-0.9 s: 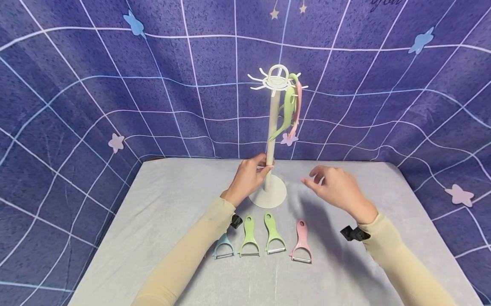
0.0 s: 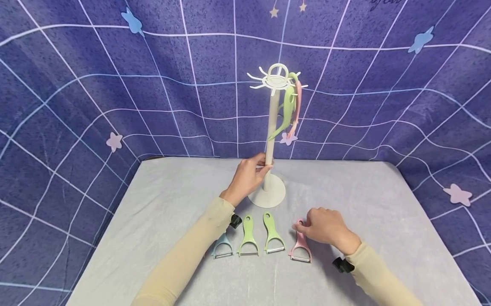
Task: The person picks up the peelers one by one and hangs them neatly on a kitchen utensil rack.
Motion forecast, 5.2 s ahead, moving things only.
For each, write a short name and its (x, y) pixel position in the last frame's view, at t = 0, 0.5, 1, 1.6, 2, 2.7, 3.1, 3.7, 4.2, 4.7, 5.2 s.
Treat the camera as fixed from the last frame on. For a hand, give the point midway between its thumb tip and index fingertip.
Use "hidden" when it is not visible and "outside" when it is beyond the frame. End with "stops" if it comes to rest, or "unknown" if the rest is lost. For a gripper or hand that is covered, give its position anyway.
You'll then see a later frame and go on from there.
pink peeler: (301, 241) (300, 240) (299, 239) (300, 240) (301, 235) (308, 222) (315, 209) (316, 179) (313, 153) (308, 129) (303, 110)
right hand: (299, 230) (294, 239) (294, 240) (297, 241) (297, 240) (302, 226) (307, 212) (309, 181) (306, 155) (302, 130) (295, 111)

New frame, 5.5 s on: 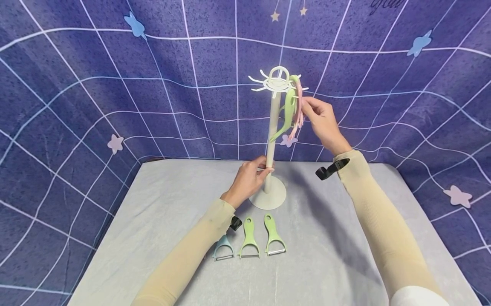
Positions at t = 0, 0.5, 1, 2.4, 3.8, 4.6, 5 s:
pink peeler: (302, 102) (296, 87) (284, 86) (282, 94) (278, 96) stops
right hand: (291, 102) (286, 94) (281, 94) (282, 97) (295, 145) (272, 150) (267, 149)

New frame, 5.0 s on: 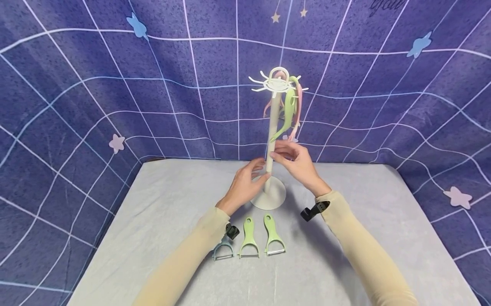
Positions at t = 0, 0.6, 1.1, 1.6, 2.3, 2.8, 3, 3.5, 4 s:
green peeler: (272, 235) (272, 235) (272, 235) (272, 235) (275, 233) (277, 233) (278, 232) (273, 226) (257, 210)
left hand: (261, 166) (251, 185) (263, 223) (268, 237) (271, 235) (271, 236) (271, 236) (266, 232) (256, 212)

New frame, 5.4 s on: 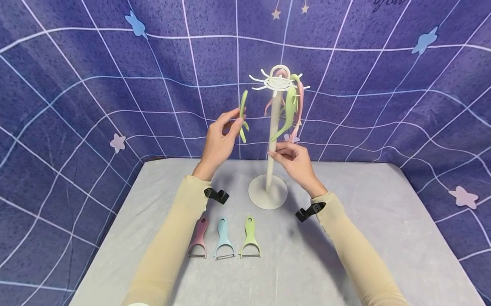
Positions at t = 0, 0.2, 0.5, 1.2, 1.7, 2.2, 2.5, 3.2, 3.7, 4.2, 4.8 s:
green peeler: (242, 116) (245, 108) (249, 93) (256, 90) (259, 93) stops
left hand: (237, 114) (240, 105) (244, 92) (250, 88) (254, 93) (254, 96) (253, 100) (242, 130) (246, 162) (251, 202) (244, 228)

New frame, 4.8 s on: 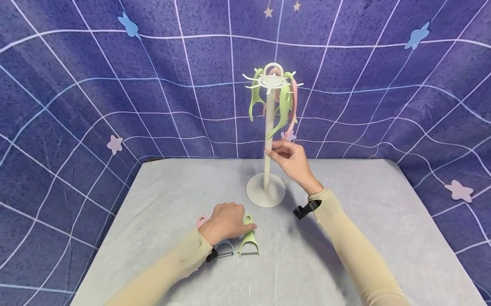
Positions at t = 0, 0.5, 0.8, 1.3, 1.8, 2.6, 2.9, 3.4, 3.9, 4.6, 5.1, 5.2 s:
green peeler: (249, 235) (249, 235) (250, 235) (251, 234) (251, 232) (244, 208) (242, 195) (236, 179) (228, 158) (228, 125) (232, 109) (232, 107)
left hand: (242, 226) (245, 232) (246, 234) (244, 233) (244, 231) (236, 210) (237, 200) (233, 181) (225, 159) (226, 126) (229, 111) (229, 108)

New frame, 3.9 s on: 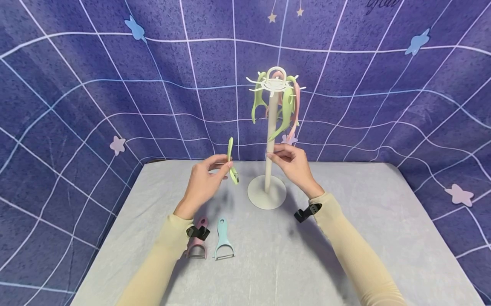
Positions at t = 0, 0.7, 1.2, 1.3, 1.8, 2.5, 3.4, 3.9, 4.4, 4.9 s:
green peeler: (230, 160) (232, 126) (235, 111) (236, 109) (239, 100) (246, 102) stops
left hand: (227, 161) (229, 127) (232, 113) (232, 110) (236, 100) (242, 101) (241, 108) (236, 117) (231, 145) (229, 169)

